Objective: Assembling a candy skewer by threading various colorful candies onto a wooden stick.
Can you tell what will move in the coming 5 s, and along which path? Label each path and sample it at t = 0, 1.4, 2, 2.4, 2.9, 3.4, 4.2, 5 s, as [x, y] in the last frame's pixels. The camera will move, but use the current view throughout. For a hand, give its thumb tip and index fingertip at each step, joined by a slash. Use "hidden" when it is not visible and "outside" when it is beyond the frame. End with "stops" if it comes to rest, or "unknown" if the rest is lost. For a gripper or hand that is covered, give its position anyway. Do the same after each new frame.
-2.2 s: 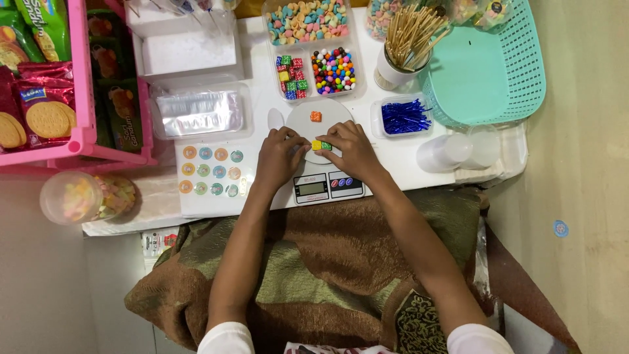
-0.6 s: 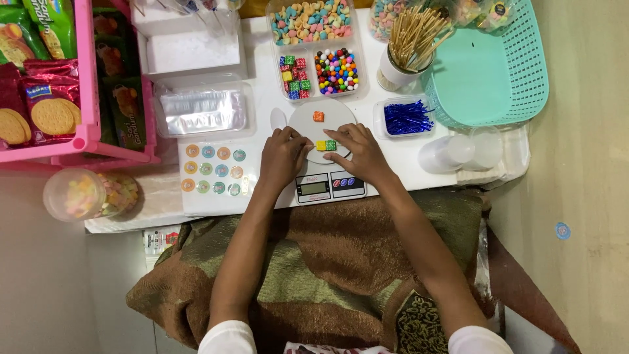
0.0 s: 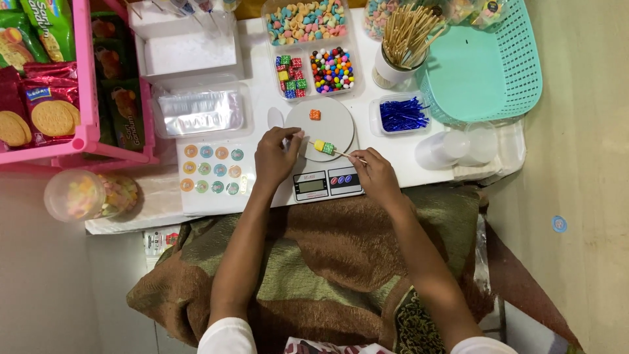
wooden skewer with yellow and green dice candies: [327, 148] [315, 146] [323, 162] stops
orange dice candy: [314, 115] [314, 115] [314, 116] [316, 129] [315, 132] [315, 133] [318, 142] [318, 143]
left hand: [301, 134]/[299, 134] [313, 137]/[313, 144] [323, 156]/[317, 158] stops
right hand: [352, 157]/[350, 157] [336, 158]/[335, 156] [313, 122]/[313, 112] [316, 135]/[313, 125] [317, 139]/[315, 128] [318, 140]/[315, 131] [322, 141]/[317, 138] [320, 141]/[317, 140]

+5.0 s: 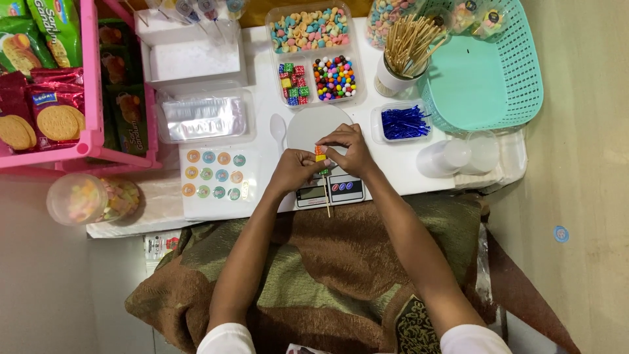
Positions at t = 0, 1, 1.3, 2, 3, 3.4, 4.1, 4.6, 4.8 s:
wooden skewer with yellow and green dice candies: [324, 171] [322, 168] [322, 167] [322, 167] [321, 164] [322, 157] stops
orange dice candy: [319, 150] [318, 147] [318, 147] [318, 147] [320, 145] [324, 139] stops
left hand: [324, 166]/[320, 166] [322, 161]/[319, 163] [321, 160]/[319, 164] [322, 160]/[320, 163] [322, 159]/[319, 162] [319, 180]/[319, 182] [318, 180]/[321, 185] [319, 178]/[322, 182] [318, 177]/[321, 179]
right hand: [321, 149]/[319, 147] [312, 176]/[315, 143] [312, 175]/[315, 142] [312, 173]/[315, 142] [313, 170]/[318, 140] [314, 163]/[322, 134] stops

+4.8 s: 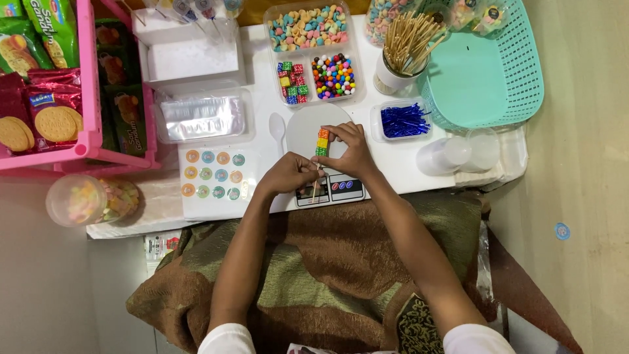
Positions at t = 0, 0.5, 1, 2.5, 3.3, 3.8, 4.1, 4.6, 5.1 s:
orange dice candy: [323, 134] [322, 130] [316, 134] [310, 149] stops
left hand: [317, 176]/[320, 178] [307, 157]/[301, 155] [326, 161]/[309, 130] [312, 155]/[313, 145] [313, 156]/[311, 138] [311, 153]/[306, 138] [312, 152]/[303, 136] [310, 154]/[303, 141] [306, 154]/[302, 139]
right hand: [312, 158]/[321, 128] [318, 159]/[321, 126] [337, 172]/[348, 156] [327, 155]/[328, 141] [328, 152]/[347, 120] [357, 142]/[367, 125] [359, 143]/[369, 127] stops

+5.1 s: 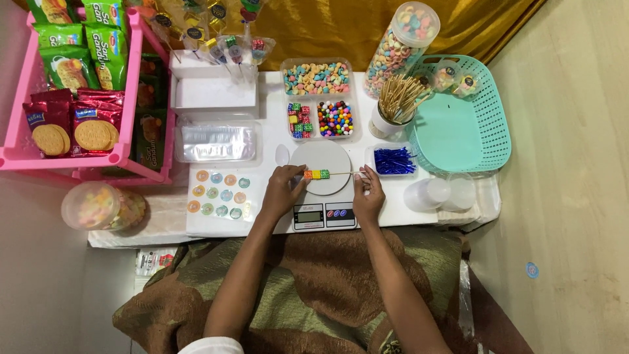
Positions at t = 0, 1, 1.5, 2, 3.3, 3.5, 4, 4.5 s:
left hand: [308, 181]/[305, 168] [308, 180]/[306, 170] [308, 180]/[307, 170] [310, 179]/[307, 169] [311, 179]/[306, 168] [296, 166]/[295, 163] [221, 139]/[205, 135] [210, 146]/[203, 146]

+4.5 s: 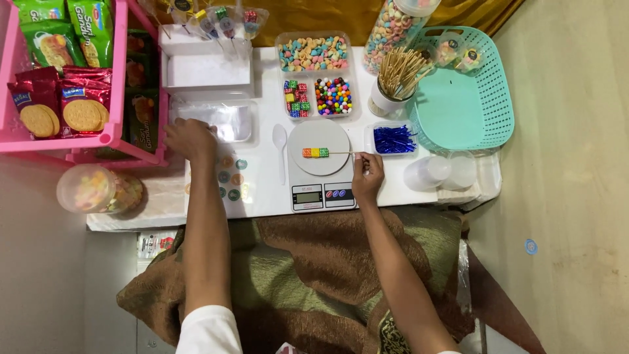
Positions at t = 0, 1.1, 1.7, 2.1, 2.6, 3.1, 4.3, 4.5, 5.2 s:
small clear plastic bag: [216, 124] [305, 156] [312, 159] [303, 160] [296, 171] [288, 174] [317, 179] [319, 164] [316, 161]
left hand: [205, 127]/[198, 128] [303, 168]/[267, 145] [298, 160]/[300, 162] [289, 154]/[296, 140] [293, 152]/[294, 152] [285, 147]/[288, 160] [312, 183]/[311, 171] [298, 162]/[298, 157] [295, 148]/[294, 143]
right hand: [357, 155]/[355, 155] [360, 158]/[356, 159] [358, 159]/[355, 159] [358, 159]/[355, 159] [358, 158]/[355, 160] [358, 159]/[355, 159] [335, 155]/[336, 156] [345, 155]/[352, 156] [340, 150]/[336, 154]

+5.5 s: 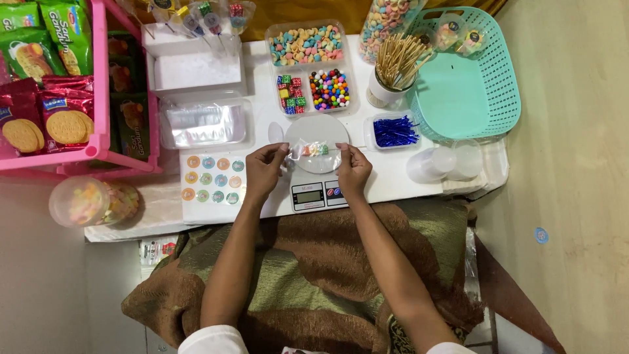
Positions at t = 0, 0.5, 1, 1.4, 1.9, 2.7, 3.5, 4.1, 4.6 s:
small clear plastic bag: [313, 157] [309, 158] [310, 158] [311, 160] [306, 156] [313, 146] [304, 139] [300, 138] [307, 143]
left hand: [286, 147]/[286, 145] [280, 142]/[281, 139] [275, 141]/[277, 140] [278, 143]/[280, 143] [279, 143]/[278, 141] [292, 160]/[290, 156] [287, 154]/[287, 155] [302, 157]/[301, 157] [309, 163]/[302, 161]
right hand: [345, 146]/[336, 145] [338, 151]/[334, 148] [337, 150]/[334, 149] [343, 147]/[337, 149] [343, 149]/[339, 149] [353, 144]/[349, 144] [351, 145]/[348, 146] stops

